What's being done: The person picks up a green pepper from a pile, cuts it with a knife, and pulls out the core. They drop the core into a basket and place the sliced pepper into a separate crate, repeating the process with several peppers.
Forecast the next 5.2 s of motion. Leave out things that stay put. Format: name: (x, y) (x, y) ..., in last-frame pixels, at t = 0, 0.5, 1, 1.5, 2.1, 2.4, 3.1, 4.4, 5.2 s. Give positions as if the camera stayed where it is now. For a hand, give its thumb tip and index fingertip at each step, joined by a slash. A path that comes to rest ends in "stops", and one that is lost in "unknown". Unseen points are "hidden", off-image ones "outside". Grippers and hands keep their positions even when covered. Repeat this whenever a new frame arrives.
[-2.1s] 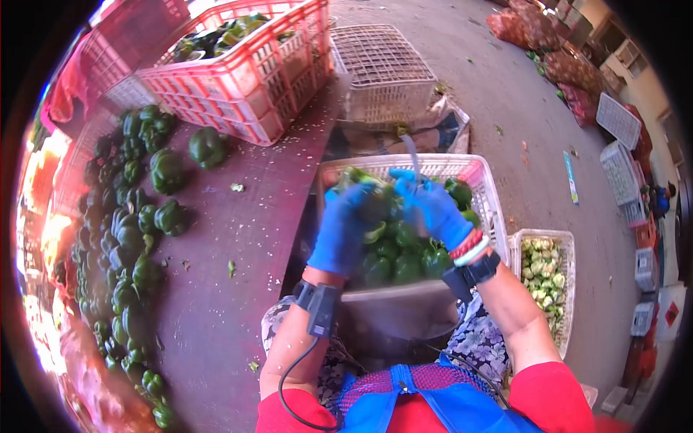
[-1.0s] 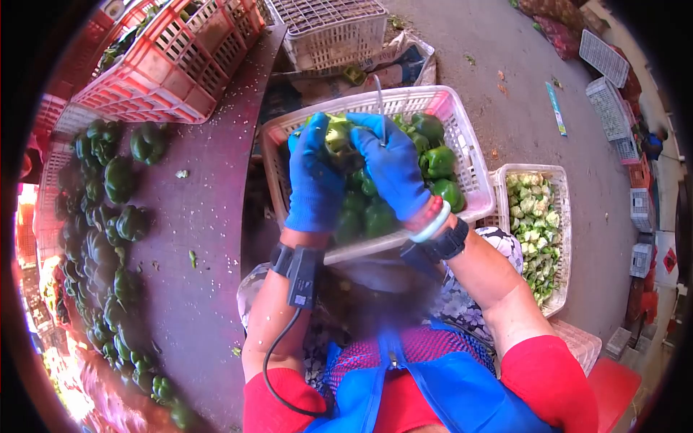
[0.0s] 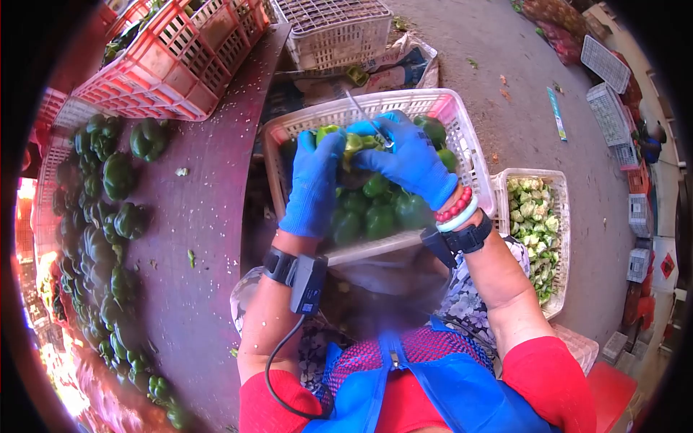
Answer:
curved knife: (374, 122) (393, 146) (430, 132) (420, 124) (399, 115) (408, 142) (420, 181) (341, 165) (375, 183)
green bell pepper: (349, 147) (357, 160) (365, 170) (127, 5) (106, 51) (106, 51) hidden hidden hidden
green bell pepper: (130, 220) (130, 220) (130, 220) (130, 220) (130, 220) (130, 220) (130, 220) (318, 178) (341, 164)
pale pepper core: hidden hidden (414, 101) (374, 133) (348, 153) (276, 167) hidden hidden hidden
left hand: (340, 137)/(344, 133) (346, 140)/(347, 138) (366, 154)/(362, 144) (289, 81)/(291, 83) (357, 152)/(338, 149) (289, 151)/(293, 162) outside (294, 185)/(313, 166) (347, 176)/(327, 152)
right hand: (359, 152)/(362, 128) (369, 147)/(366, 136) (432, 105)/(431, 121) (402, 119)/(385, 115) (378, 108)/(364, 110) unknown

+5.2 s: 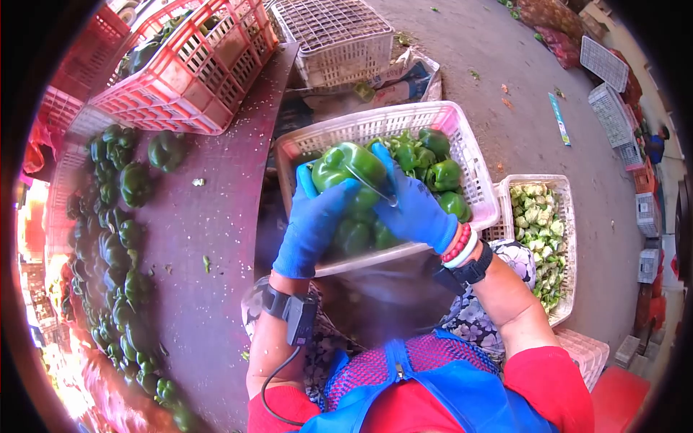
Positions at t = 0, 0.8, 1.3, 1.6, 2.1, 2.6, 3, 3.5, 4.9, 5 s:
curved knife: (379, 191) (395, 180) (406, 183) (410, 176) (406, 171) (411, 187) (423, 179) (419, 172) (383, 171) (399, 178)
green bell pepper: (349, 175) (287, 174) (372, 213) (361, 220) (338, 178) (378, 198) (377, 211) (365, 190) hidden hidden
pale pepper core: hidden hidden hidden hidden (343, 160) (368, 186) (363, 193) (314, 158) (369, 188) (361, 182)
left hand: (353, 183)/(335, 162) (289, 176)/(295, 158) (396, 233)/(389, 186) (375, 224)/(382, 182) (337, 169)/(335, 151) (378, 198)/(367, 182) (377, 195)/(373, 198) (308, 148)/(323, 157) (352, 170)/(370, 186) (347, 161)/(361, 183)
right hand: (377, 201)/(379, 147) (378, 207)/(373, 180) (392, 215)/(377, 186) (408, 211)/(388, 198) (390, 190)/(383, 188) (393, 214)/(393, 178) (400, 215)/(392, 185) (388, 193)/(384, 176) (369, 192)/(377, 181) (382, 178)/(388, 171)

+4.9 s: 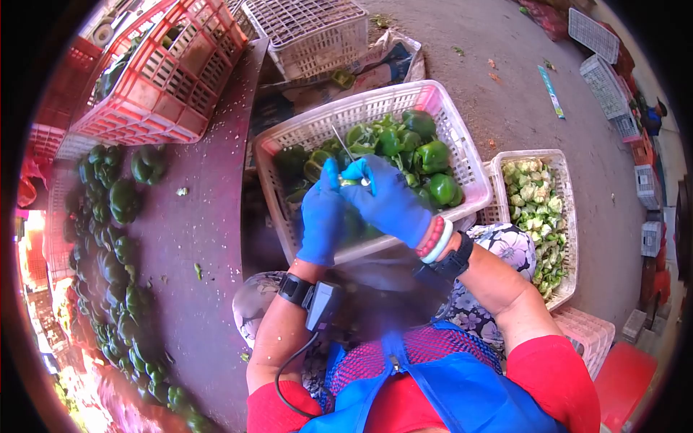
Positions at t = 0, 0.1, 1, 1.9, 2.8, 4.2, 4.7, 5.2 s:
curved knife: (355, 162) (372, 169) (379, 210) (401, 162) hidden (356, 65) (361, 134) (375, 150)
green pepper half: (342, 79) (342, 79) (342, 79) (342, 79) (338, 74) (343, 110) (341, 179) (354, 183)
left hand: (326, 164)/(348, 178) (317, 156)/(335, 177) (216, 343)/(212, 343) (261, 87)/(244, 60) (261, 82)/(245, 59) (260, 80)/(245, 61) (314, 166)/(332, 173) (324, 169)/(337, 171)
right hand: (342, 186)/(350, 173) (354, 170)/(360, 163) (369, 191)/(362, 202) (389, 165)/(383, 184) (336, 81)/(334, 75) (342, 78)/(338, 81) (347, 143)/(342, 153) (362, 150)/(358, 159)

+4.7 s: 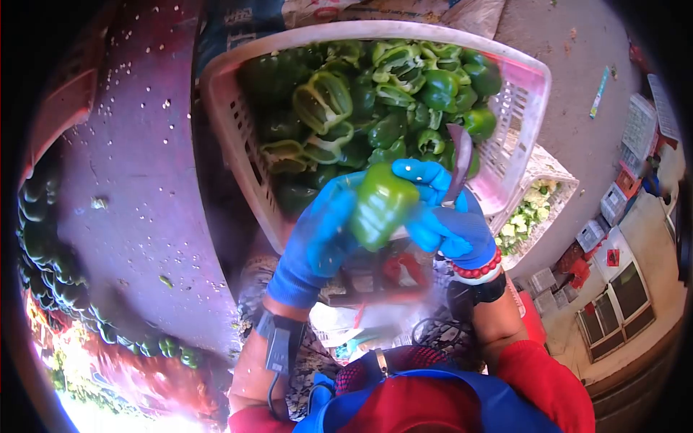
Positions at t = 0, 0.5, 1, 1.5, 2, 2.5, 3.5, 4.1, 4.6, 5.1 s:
curved knife: (455, 184) (445, 168) (484, 238) (477, 318) (503, 263) (432, 279) (380, 294) (394, 351) (407, 322) (409, 285)
green pepper half: (381, 206) (389, 184) (405, 221) (420, 283) hidden hidden hidden hidden hidden hidden
green bell pepper: hidden hidden hidden hidden hidden (121, 356) (149, 335) (372, 396) (390, 393) (400, 379)
left hand: (350, 197)/(365, 177) (355, 173)/(371, 168) (384, 224)/(403, 218) (404, 350)/(447, 322) (366, 217)/(333, 188) (127, 334)/(115, 340) (150, 346)/(131, 318) (361, 366)/(342, 333) (398, 364)/(338, 349) (409, 366)/(359, 396)
right hand: (432, 212)/(399, 172) (428, 167)/(407, 150) (468, 242)/(431, 211) (491, 316)/(458, 315) (539, 252)/(525, 249) (425, 278)/(399, 263) (362, 300)/(351, 285) (389, 343)/(427, 360) (395, 326)/(453, 312) (393, 294)/(435, 265)

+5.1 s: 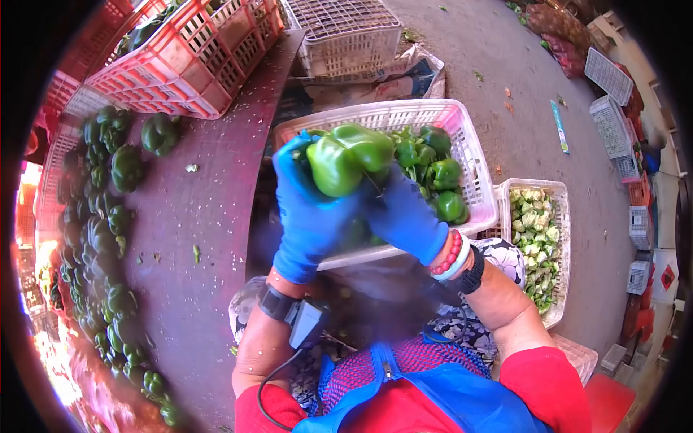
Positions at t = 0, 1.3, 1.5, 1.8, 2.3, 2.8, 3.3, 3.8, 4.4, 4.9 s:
curved knife: (375, 184) (420, 160) (443, 145) (438, 146) (415, 164) (412, 173) (424, 184) (407, 197) (390, 143) (396, 137)
green bell pepper: (349, 158) (372, 189) (374, 192) (350, 169) (389, 178) (388, 190) (387, 202) (368, 171) (372, 156) hidden
pale pepper core: hidden hidden (380, 188) (360, 156) (363, 172) (365, 187) (355, 180) (347, 146) (345, 158) (338, 165)
left hand: (366, 178)/(312, 140) (363, 182)/(366, 169) (370, 186)/(374, 168) (353, 163)/(352, 145) (384, 186)/(380, 156) (381, 196)/(362, 187) (365, 183)/(362, 182) (347, 172)/(337, 138) (346, 146)/(364, 164) (317, 144)/(358, 168)
right hand: (367, 197)/(378, 150) (400, 196)/(378, 167) (412, 168)/(404, 158) (416, 159)/(413, 158) (397, 186)/(396, 166) (392, 204)/(382, 173) (399, 204)/(384, 207) (389, 188)/(379, 198) (354, 174)/(360, 152) (370, 160)/(358, 146)

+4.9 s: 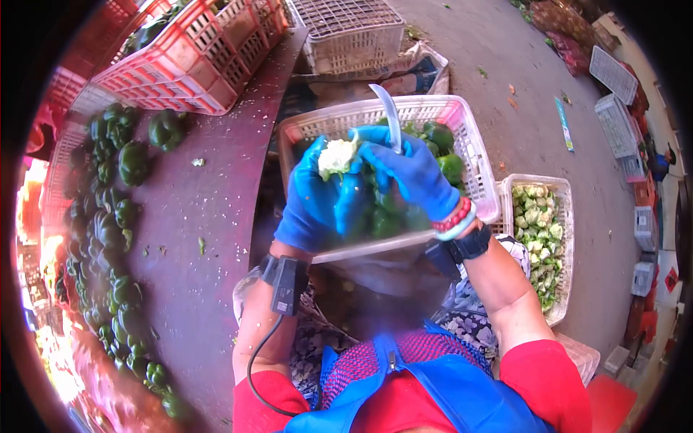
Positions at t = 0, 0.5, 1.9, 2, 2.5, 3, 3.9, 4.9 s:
curved knife: (394, 130) (399, 172) (354, 147) (360, 156) (366, 149) (347, 172) (345, 175) (395, 165)
green bell pepper: (126, 292) (126, 292) (326, 166) (330, 174) (320, 164) (328, 161) (326, 157) (353, 184)
left hand: (318, 137)/(358, 160) (225, 401)/(224, 407) (314, 195)/(296, 159) (327, 205)/(320, 169) (306, 198)/(295, 153) (338, 189)/(291, 153) (337, 174)/(304, 154) (364, 204)/(343, 163)
right hand: (369, 152)/(358, 139) (385, 145)/(372, 143) (345, 200)/(333, 145) (349, 217)/(340, 145) (353, 201)/(351, 127) (353, 192)/(365, 137) (349, 192)/(355, 145) (377, 217)/(363, 140)

